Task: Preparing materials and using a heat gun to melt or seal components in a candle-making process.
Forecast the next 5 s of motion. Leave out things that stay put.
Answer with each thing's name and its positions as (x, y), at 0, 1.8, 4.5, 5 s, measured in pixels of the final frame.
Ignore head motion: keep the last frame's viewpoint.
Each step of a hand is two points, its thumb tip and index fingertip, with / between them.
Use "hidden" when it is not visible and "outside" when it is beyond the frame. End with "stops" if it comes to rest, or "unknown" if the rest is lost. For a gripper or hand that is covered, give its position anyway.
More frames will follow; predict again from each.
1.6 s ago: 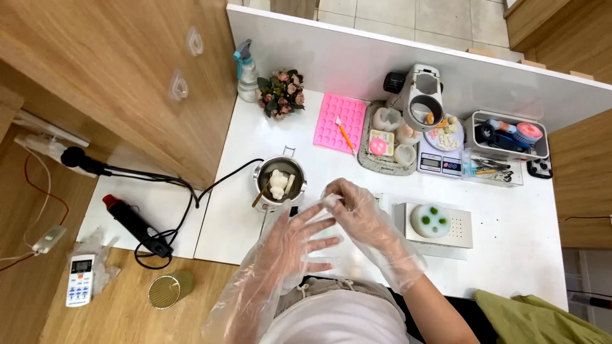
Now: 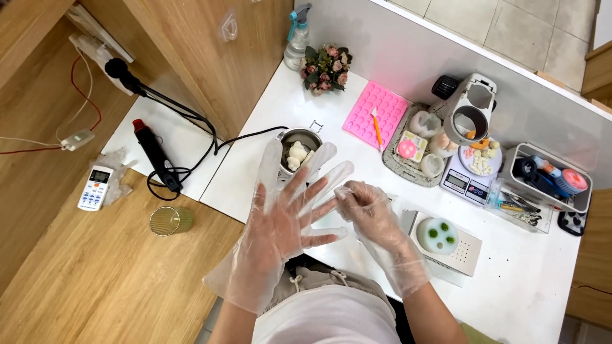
right hand: (341, 192)/(347, 207) (419, 149)/(419, 151) (474, 175)/(474, 174) (462, 151)/(460, 152)

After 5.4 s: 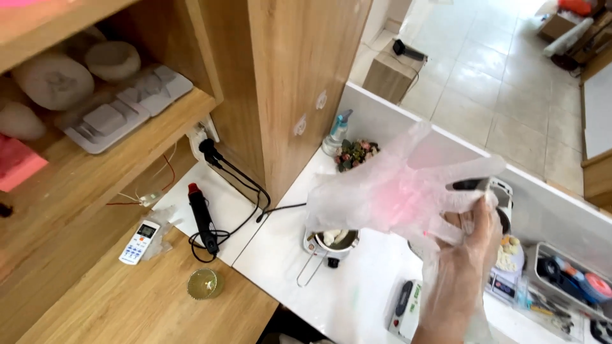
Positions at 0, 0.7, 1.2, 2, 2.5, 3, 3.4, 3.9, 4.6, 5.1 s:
right hand: (488, 201)/(468, 188) (406, 213)/(400, 224) (356, 220)/(354, 219) outside outside (179, 328)/(183, 340) (231, 324)/(236, 325) (276, 264)/(279, 271) (261, 303)/(263, 303) (248, 324)/(249, 323)

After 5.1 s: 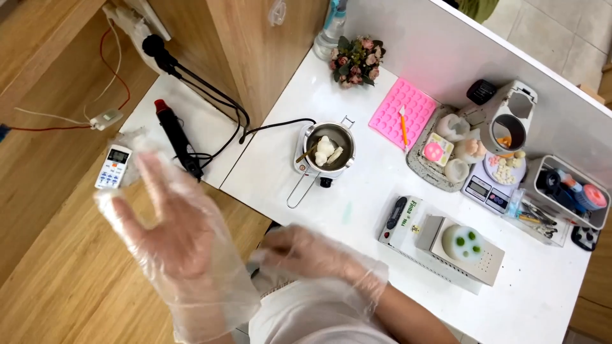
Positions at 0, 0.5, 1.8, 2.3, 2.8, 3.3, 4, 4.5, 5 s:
small glass with green contents: (196, 216) (196, 216) (204, 218) (201, 218) (194, 220) (191, 224) (194, 229) (200, 225) (200, 226)
thin gold spoon: (306, 154) hidden (333, 137) (338, 142) (322, 150) (273, 163) hidden hidden hidden
left hand: (110, 198)/(151, 152) (223, 231)/(170, 231) (235, 216)/(208, 205) (241, 221)/(195, 206) (233, 223)/(195, 212) (234, 226)/(197, 209) (238, 224)/(205, 204) (241, 224)/(211, 204) (242, 224)/(211, 204)
right hand: (262, 254)/(261, 252) (312, 160)/(312, 154) (344, 134)/(342, 133) (365, 132)/(362, 132) (339, 140)/(338, 138) (303, 151)/(301, 153) (234, 212)/(232, 210) (247, 211)/(236, 204) (242, 215)/(230, 213)

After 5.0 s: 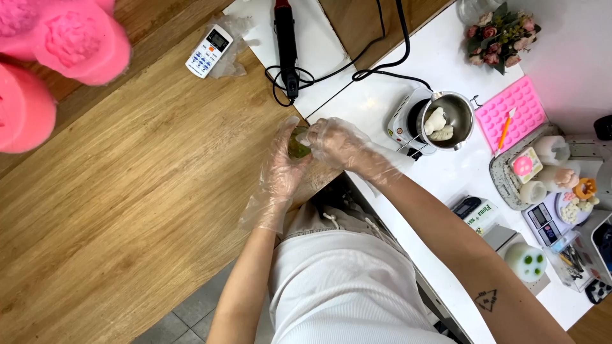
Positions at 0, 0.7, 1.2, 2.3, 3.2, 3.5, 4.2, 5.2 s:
right hand: (312, 147)/(302, 140) (315, 147)/(307, 141) (313, 142)/(307, 137) (312, 135)/(314, 134) (309, 143)/(312, 138) (314, 140)/(313, 136) (308, 148)/(300, 140) (308, 146)/(303, 142)

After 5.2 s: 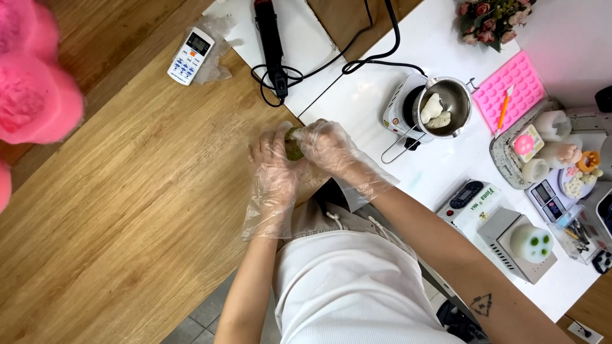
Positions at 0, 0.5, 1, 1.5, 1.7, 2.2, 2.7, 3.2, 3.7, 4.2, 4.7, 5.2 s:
small glass with green contents: (294, 145) (285, 150) (282, 155) (280, 156) (281, 154) (283, 154) (282, 156) (281, 156) (282, 157) (282, 158) (284, 158) (287, 158)
left hand: (308, 161)/(284, 125) (307, 168)/(285, 129) (295, 173)/(280, 134) (296, 172)/(274, 131) (297, 171)/(274, 130) (296, 171)/(275, 132) (297, 171)/(274, 133) (295, 173)/(272, 134) (295, 173)/(273, 135) (296, 174)/(275, 135) (299, 175)/(281, 137) (305, 167)/(274, 134)
right hand: (301, 144)/(295, 140) (293, 152)/(289, 153) (293, 159)/(287, 157) (288, 150)/(287, 150) (293, 155)/(295, 155) (297, 149)/(296, 147) (292, 155)/(289, 153) (290, 155)/(290, 155) (292, 154)/(287, 154) (295, 159)/(287, 156) (301, 163)/(288, 159) (299, 159)/(291, 153)

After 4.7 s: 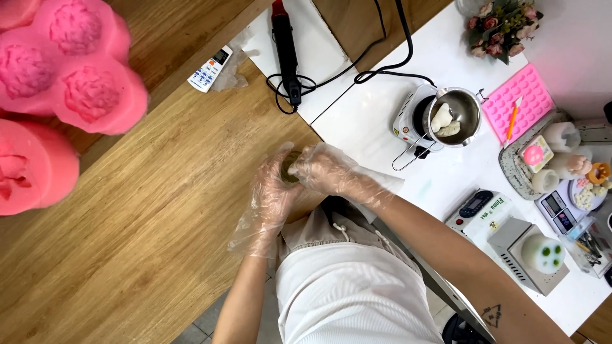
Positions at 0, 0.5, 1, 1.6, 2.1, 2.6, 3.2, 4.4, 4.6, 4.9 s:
left hand: (305, 185)/(288, 147) (311, 176)/(281, 144) (306, 181)/(287, 145) (308, 178)/(286, 142) (308, 184)/(286, 139) (316, 185)/(274, 142) (310, 192)/(287, 146) (307, 183)/(286, 137) (308, 186)/(290, 145) (311, 179)/(284, 149)
right hand: (306, 172)/(294, 168) (304, 168)/(297, 162) (303, 164)/(297, 161) (298, 164)/(294, 160) (295, 155)/(300, 160) (292, 154)/(295, 151) (298, 133)/(294, 141) (297, 157)/(306, 160) (303, 159)/(310, 162) (299, 160)/(302, 164)

